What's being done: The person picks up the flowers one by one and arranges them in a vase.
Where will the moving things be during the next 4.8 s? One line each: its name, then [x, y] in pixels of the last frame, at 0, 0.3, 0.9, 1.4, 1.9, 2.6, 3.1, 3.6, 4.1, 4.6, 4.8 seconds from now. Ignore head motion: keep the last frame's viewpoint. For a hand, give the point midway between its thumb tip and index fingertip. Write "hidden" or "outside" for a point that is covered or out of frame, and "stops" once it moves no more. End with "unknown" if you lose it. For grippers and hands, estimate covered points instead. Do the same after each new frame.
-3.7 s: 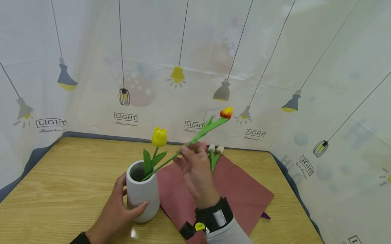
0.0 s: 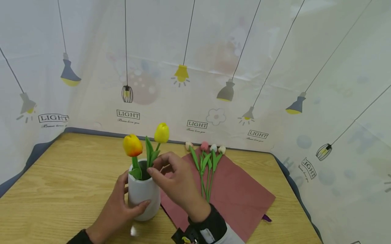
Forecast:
pink tulip: [203, 163] [203, 163] [203, 163] [203, 163] [203, 163] [206, 163] [207, 161] [209, 155] [213, 148] [219, 153] [219, 153]
right hand: [155, 165] [161, 163] [204, 153] [213, 159] [204, 168] [202, 177] [203, 172] [205, 166] [207, 161] [209, 162] [211, 161]

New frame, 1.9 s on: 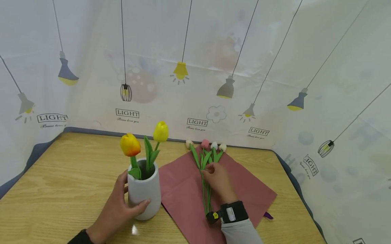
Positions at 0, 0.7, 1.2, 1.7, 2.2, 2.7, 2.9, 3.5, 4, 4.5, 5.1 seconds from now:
pink tulip: [203, 163] [203, 163] [205, 161] [207, 156] [209, 150] [214, 155] [215, 155] [219, 156] [219, 153] [213, 145] [199, 137]
right hand: [204, 166] [202, 176] [204, 170] [205, 164] [207, 160] [210, 160] [211, 160] [215, 158] [217, 151] [211, 145] [199, 137]

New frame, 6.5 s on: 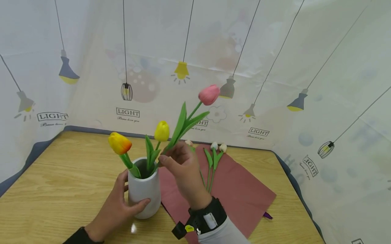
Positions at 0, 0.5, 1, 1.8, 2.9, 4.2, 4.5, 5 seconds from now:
pink tulip: [181, 130] [172, 129] [168, 139] [167, 146] [139, 148] stops
right hand: [166, 152] [160, 156] [157, 155] [160, 154] [148, 164] [215, 153] [216, 157] [214, 166]

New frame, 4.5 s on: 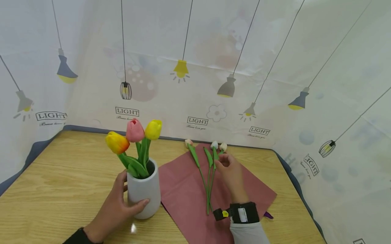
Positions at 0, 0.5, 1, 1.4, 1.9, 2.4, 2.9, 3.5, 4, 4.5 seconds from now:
cream-white tulip: [218, 158] [218, 158] [217, 161] [217, 161] [218, 162] [225, 150] [236, 146] [240, 150] [241, 150] [246, 149]
right hand: [216, 156] [214, 165] [213, 173] [214, 174] [216, 170] [222, 161] [226, 155] [230, 155] [230, 154] [235, 151]

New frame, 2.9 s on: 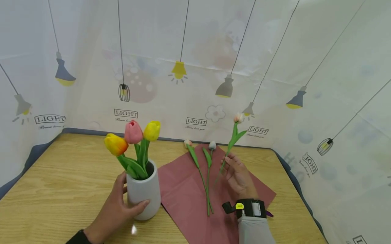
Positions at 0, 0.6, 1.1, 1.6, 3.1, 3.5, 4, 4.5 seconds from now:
cream-white tulip: [231, 145] [235, 149] [236, 148] [239, 148] [242, 151] [236, 149] [216, 135] [202, 118]
right hand: [225, 155] [229, 155] [229, 154] [234, 151] [238, 151] [233, 149] [212, 137] [190, 130]

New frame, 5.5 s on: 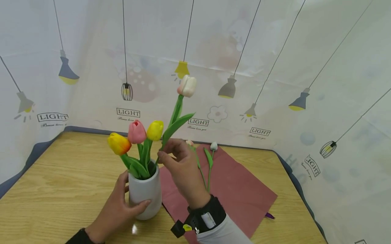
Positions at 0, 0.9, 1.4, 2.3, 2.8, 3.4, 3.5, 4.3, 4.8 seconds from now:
cream-white tulip: [172, 125] [163, 128] [164, 149] [160, 149] stops
right hand: [163, 149] [159, 154] [159, 158] [158, 159] [160, 160] [192, 148] [199, 149] [212, 163] [209, 171]

